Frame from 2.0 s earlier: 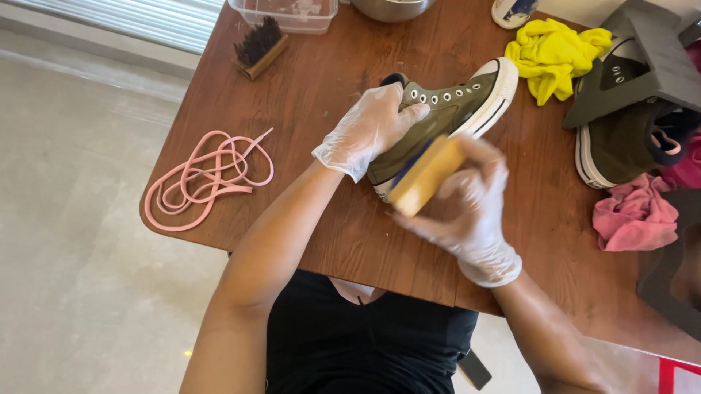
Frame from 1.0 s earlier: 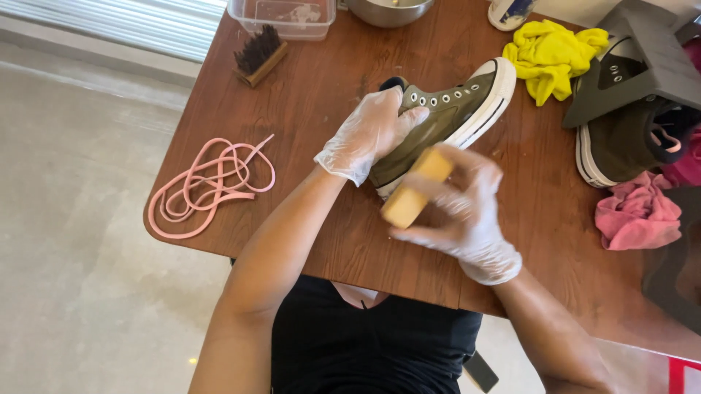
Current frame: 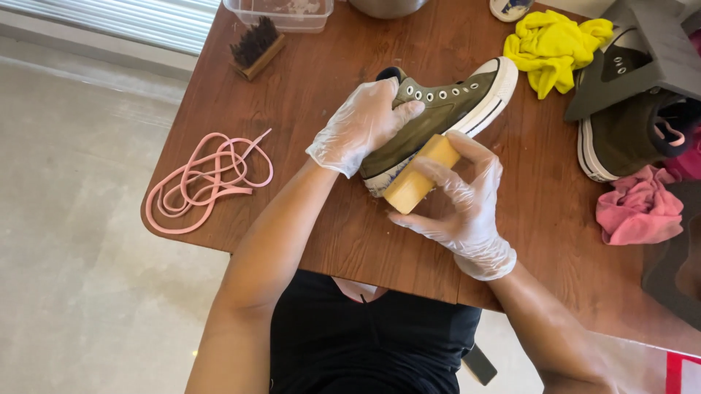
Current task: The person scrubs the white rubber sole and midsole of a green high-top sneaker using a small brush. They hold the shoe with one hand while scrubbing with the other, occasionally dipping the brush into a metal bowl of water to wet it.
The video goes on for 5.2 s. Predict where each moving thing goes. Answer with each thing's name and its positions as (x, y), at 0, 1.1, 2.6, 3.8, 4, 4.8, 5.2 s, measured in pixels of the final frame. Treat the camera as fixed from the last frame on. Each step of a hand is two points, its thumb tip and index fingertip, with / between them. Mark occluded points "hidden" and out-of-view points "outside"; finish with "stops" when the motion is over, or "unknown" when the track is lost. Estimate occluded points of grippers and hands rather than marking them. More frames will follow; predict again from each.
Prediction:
olive green high-top sneaker: (436, 120) (420, 119) (428, 128) (432, 133) (433, 130) (435, 135) (432, 128)
wooden brush with blue bristles: (422, 174) (449, 172) (458, 154) (467, 153) (429, 180) (506, 135) (426, 174)
left hand: (423, 101)/(393, 103) (412, 82)/(387, 103) (421, 99)/(387, 110) (421, 109)/(379, 112) (421, 109)/(379, 113) (425, 113)/(384, 115) (422, 111)/(386, 118)
right hand: (394, 211)/(425, 156) (424, 209)/(466, 177) (429, 186)/(470, 163) (432, 185)/(481, 171) (403, 213)/(451, 192) (462, 158)/(508, 151) (403, 195)/(434, 175)

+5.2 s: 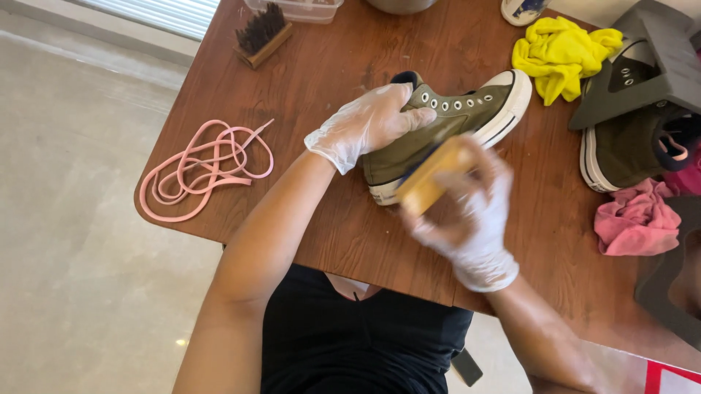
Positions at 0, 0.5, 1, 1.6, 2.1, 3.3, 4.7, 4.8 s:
olive green high-top sneaker: (441, 129) (445, 126) (437, 136) (436, 135) (432, 135) (431, 137) (411, 149) (410, 149)
wooden brush with blue bristles: (434, 175) (410, 193) (460, 164) (526, 133) (538, 130) (530, 136) (554, 133) (557, 137)
left hand: (433, 111)/(395, 116) (432, 108)/(397, 119) (432, 112)/(389, 113) (421, 113)/(382, 108) (423, 115)/(399, 86) (423, 122)/(399, 86) (410, 140)/(370, 126) (411, 139)/(365, 118)
right hand: (408, 196)/(443, 177) (377, 220)/(405, 187) (417, 193)/(447, 152) (481, 148)/(520, 113) (478, 148)/(518, 116) (479, 152)/(510, 119) (526, 145)/(554, 112) (520, 154)/(548, 118)

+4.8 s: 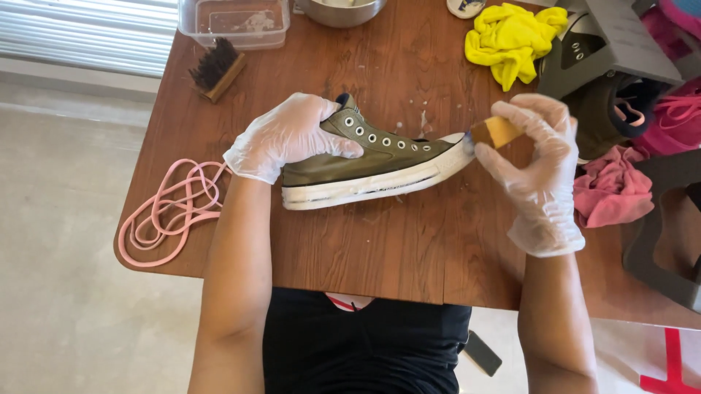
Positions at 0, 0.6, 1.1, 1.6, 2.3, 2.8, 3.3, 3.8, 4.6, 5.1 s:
wooden brush with blue bristles: (502, 128) (501, 130) (482, 135) (470, 138) (461, 142) (515, 114) (490, 140) (494, 137) (508, 126) (489, 139)
left hand: (366, 152)/(318, 139) (358, 151)/(322, 148) (354, 152)/(333, 116) (354, 152)/(332, 115) (350, 152)/(327, 116) (354, 155)/(318, 121) (360, 164)/(342, 121) (362, 164)/(344, 124) (367, 186)/(343, 128) (367, 203)/(343, 123)
right hand: (472, 149)/(489, 111) (467, 157)/(484, 117) (450, 166)/(473, 120) (441, 167)/(459, 121) (438, 175)/(454, 127) (495, 135)/(517, 91) (466, 179)/(482, 132) (465, 177)/(476, 140) (476, 159)/(491, 123) (460, 181)/(482, 134)

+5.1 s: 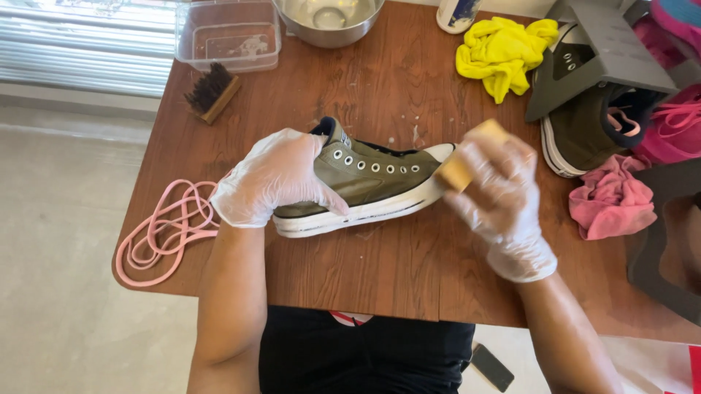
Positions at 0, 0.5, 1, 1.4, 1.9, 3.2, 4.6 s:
olive green high-top sneaker: (359, 184) (360, 181) (360, 181) (358, 182) (370, 194) (375, 186) (376, 185)
wooden brush with blue bristles: (471, 155) (480, 159) (475, 166) (467, 163) (509, 152) (476, 181) (488, 169)
left hand: (350, 222)/(326, 142) (349, 221)/(316, 160) (352, 218)/(310, 164) (349, 220)/(313, 163) (350, 229)/(303, 175) (341, 190)/(321, 177) (345, 192)/(320, 177)
right hand: (444, 197)/(463, 150) (446, 199)/(510, 120) (439, 192)/(482, 146) (432, 194)/(467, 152) (503, 187)/(530, 132) (454, 224)/(462, 175) (475, 211)/(483, 158)

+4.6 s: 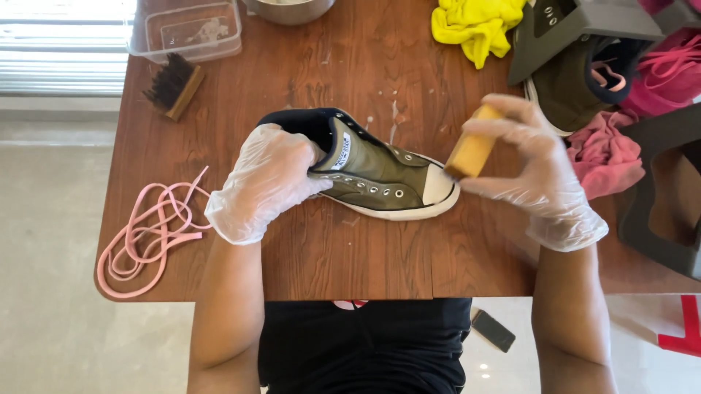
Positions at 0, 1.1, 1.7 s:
wooden brush with blue bristles: (473, 143) (448, 170) (469, 137)
right hand: (462, 188)/(467, 132) (442, 220)/(436, 163) (452, 177)/(461, 129)

